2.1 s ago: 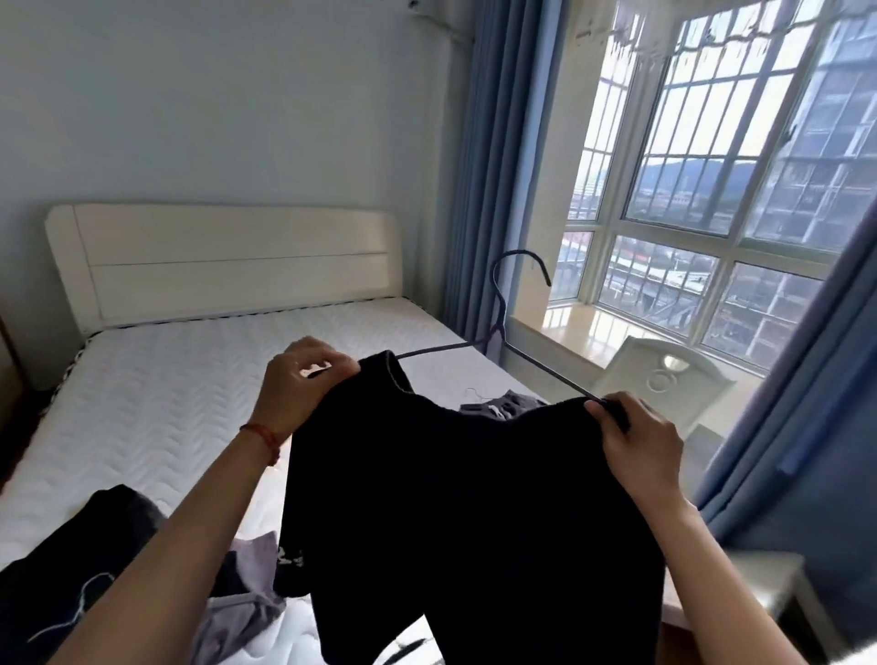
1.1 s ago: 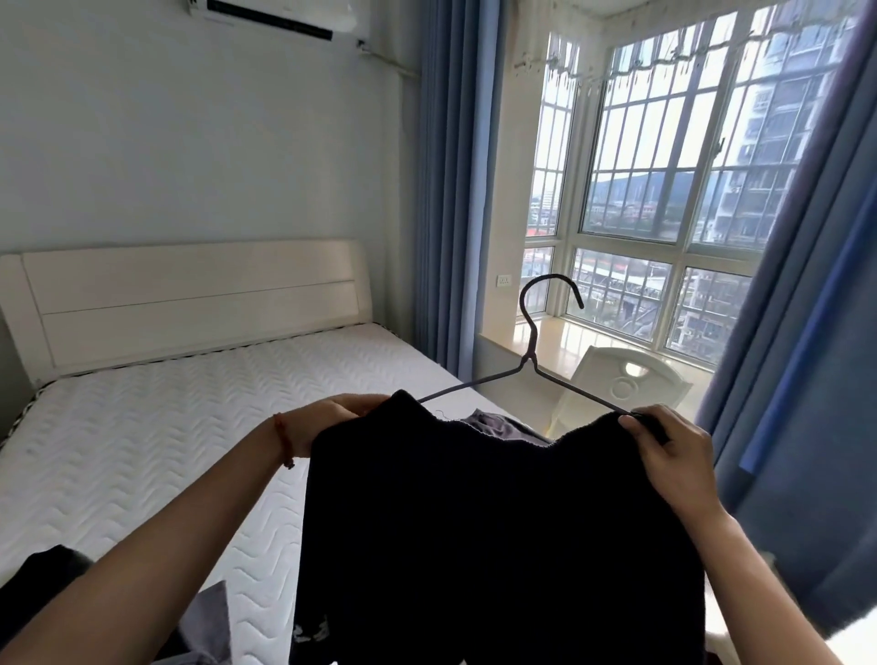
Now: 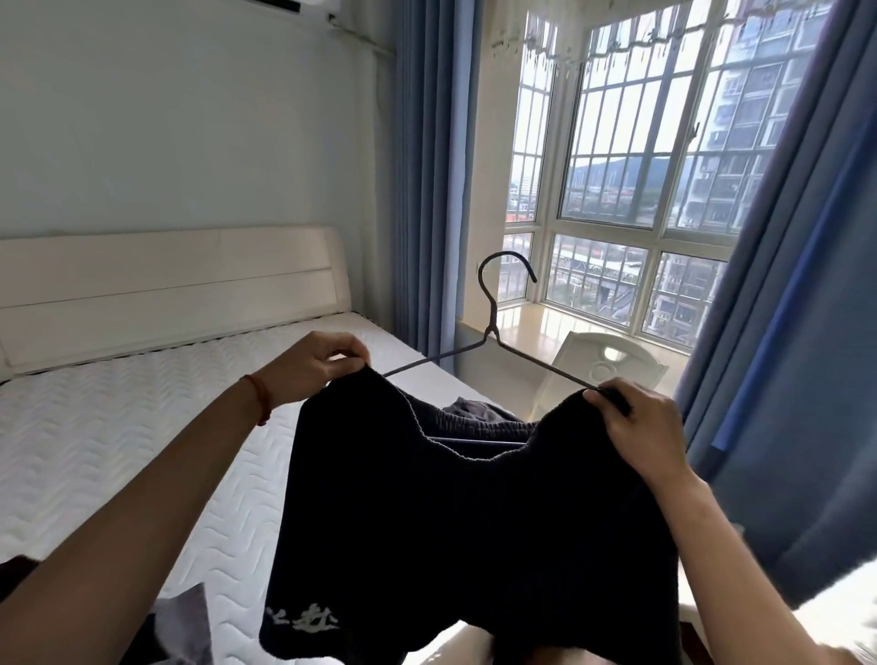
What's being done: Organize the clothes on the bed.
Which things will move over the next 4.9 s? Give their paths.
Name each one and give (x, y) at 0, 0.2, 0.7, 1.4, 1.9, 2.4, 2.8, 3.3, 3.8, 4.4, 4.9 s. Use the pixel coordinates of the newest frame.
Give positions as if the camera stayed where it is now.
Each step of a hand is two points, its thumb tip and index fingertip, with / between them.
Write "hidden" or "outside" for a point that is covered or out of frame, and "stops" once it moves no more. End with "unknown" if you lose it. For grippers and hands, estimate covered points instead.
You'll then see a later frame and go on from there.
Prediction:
navy shorts on a purple hanger: (473, 521) (483, 527) (486, 552) (424, 462) (402, 429) (391, 467) (388, 477) (391, 485) (391, 491) (386, 503) (387, 510)
left hand: (361, 364)/(375, 372) (375, 376)/(375, 353) (380, 429)/(364, 439) (341, 411)/(329, 424) (330, 397)/(324, 408) (328, 451)/(314, 449) (322, 555)/(306, 568) (293, 551)/(294, 556) (309, 599)/(315, 612) (440, 515)/(437, 527) (433, 530)/(436, 526)
right hand: (588, 387)/(591, 392) (602, 388)/(605, 393) (563, 419)/(569, 422) (466, 376)/(472, 373) (433, 366)/(431, 364) (400, 409)/(404, 402) (400, 525)/(400, 527) (387, 548)/(391, 553) (417, 544)/(417, 544) (476, 481)/(480, 484) (488, 497)/(488, 504)

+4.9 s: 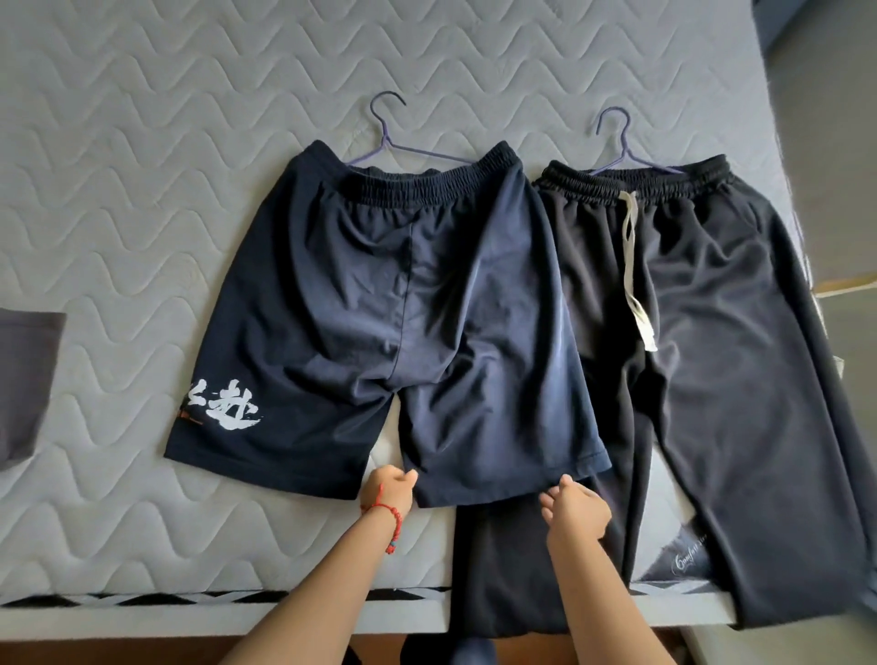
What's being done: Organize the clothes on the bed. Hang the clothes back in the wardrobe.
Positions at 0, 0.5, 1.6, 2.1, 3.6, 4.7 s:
navy shorts on a purple hanger: (404, 329) (602, 356) stops
grey T-shirt on a blue hanger: (25, 381) (25, 381) (25, 381) outside outside hidden
left hand: (411, 468)/(406, 490) (240, 549)/(240, 561) outside outside unknown
right hand: (560, 477)/(549, 485) (444, 495)/(441, 500) outside outside unknown

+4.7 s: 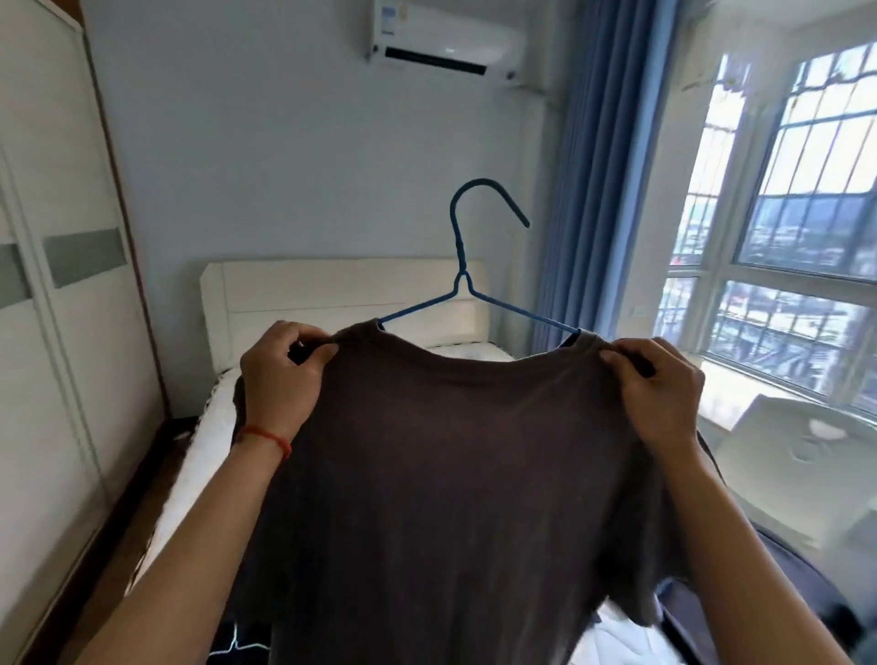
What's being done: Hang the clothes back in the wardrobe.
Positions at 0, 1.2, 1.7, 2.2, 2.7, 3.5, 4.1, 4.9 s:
grey T-shirt on a blue hanger: (452, 500) (462, 488) (445, 550) (447, 569) (444, 576) (445, 570) (444, 589) (445, 578)
left hand: (329, 343)/(328, 339) (390, 438)/(387, 437) (395, 497)/(389, 492) (440, 566)/(433, 575) (455, 585)/(443, 576) (456, 586)/(442, 578) (455, 603)/(442, 576) (344, 568)/(331, 569)
right hand: (608, 349)/(604, 344) (503, 417)/(502, 417) (478, 474)/(483, 467) (523, 518)/(521, 520) (498, 524)/(500, 530) (555, 501)/(557, 511) (561, 538)/(561, 543) (452, 578)/(452, 565)

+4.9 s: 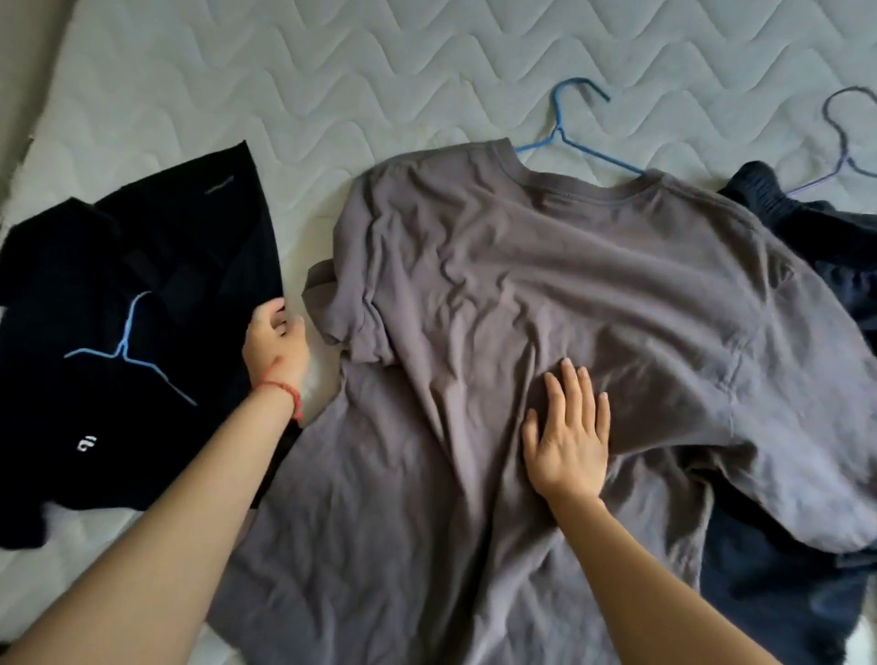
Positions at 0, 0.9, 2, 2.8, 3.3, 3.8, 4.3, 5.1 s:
grey T-shirt on a blue hanger: (521, 398) (545, 380) (514, 391) (509, 385) (503, 393) (497, 438) (490, 449) (514, 465)
left hand: (300, 315)/(283, 300) (415, 240)/(387, 240) (280, 407)/(282, 409) (226, 293)/(231, 301) (229, 326)/(232, 339) (279, 495)/(255, 469) (282, 531)/(257, 524) outside
right hand: (534, 411)/(552, 376) (532, 411)/(552, 375) (532, 410)/(553, 377) (533, 410)/(554, 377) (531, 410)/(552, 376) (587, 542)/(600, 501) outside outside

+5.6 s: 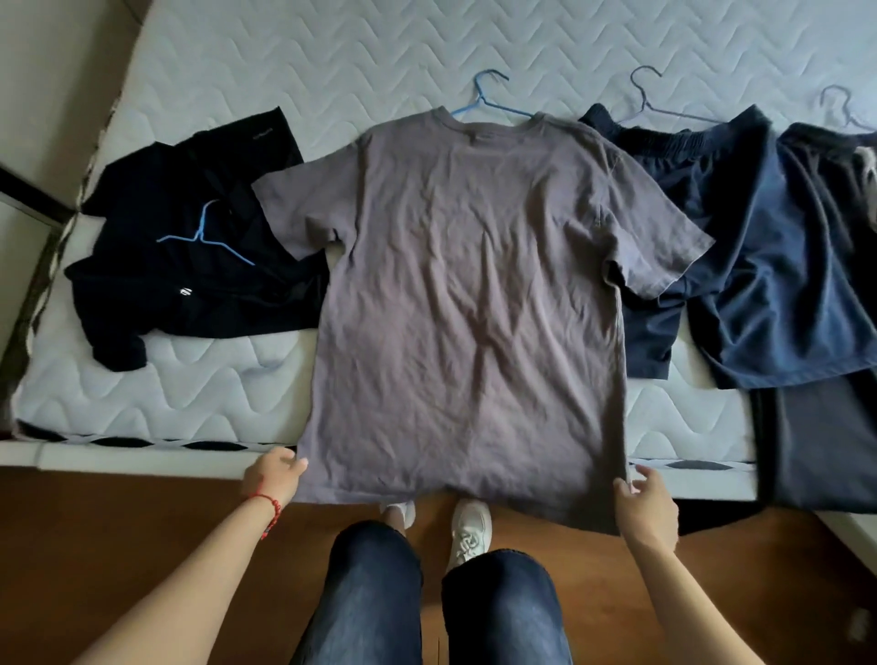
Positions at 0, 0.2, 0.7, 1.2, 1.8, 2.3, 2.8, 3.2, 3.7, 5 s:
grey T-shirt on a blue hanger: (473, 308) (435, 230) stops
black T-shirt on a blue hanger: (192, 247) (192, 247) (192, 247) (205, 254) (159, 250) outside hidden hidden outside (192, 232)
left hand: (305, 456)/(301, 463) (294, 457)/(290, 449) (136, 337)/(144, 334) (130, 253)/(126, 241) (33, 252)/(39, 253) outside unknown
right hand: (619, 479)/(633, 467) (545, 461)/(556, 441) (307, 324)/(315, 315) (262, 271)/(275, 260) (224, 260)/(236, 258) outside unknown

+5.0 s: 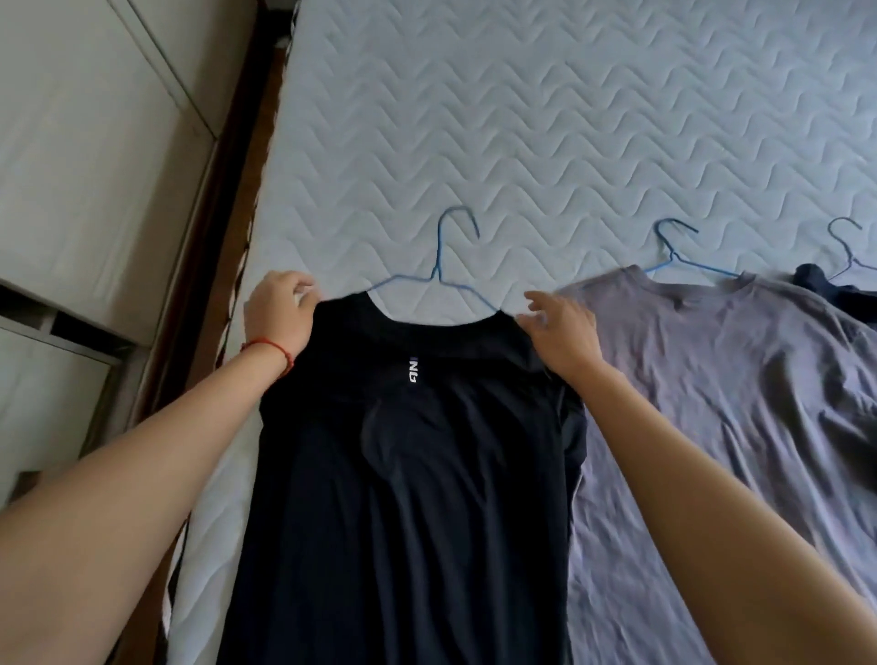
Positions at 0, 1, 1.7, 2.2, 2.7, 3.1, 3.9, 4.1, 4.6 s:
black T-shirt on a blue hanger: (411, 473) (413, 470) (409, 477) (407, 488) (407, 493) (405, 503) (418, 475) stops
left hand: (312, 291)/(309, 284) (430, 442)/(406, 407) (423, 445)/(406, 404) (453, 505)/(435, 464) (447, 546)/(440, 492) (444, 547)/(432, 501) (290, 368)/(282, 371) (314, 364)/(308, 378) (330, 362)/(306, 357)
right hand: (519, 312)/(525, 294) (591, 366)/(590, 372) (625, 426)/(629, 443) (694, 430)/(672, 439) (669, 487)/(671, 495) (516, 454)/(528, 430) (431, 467)/(440, 432) stops

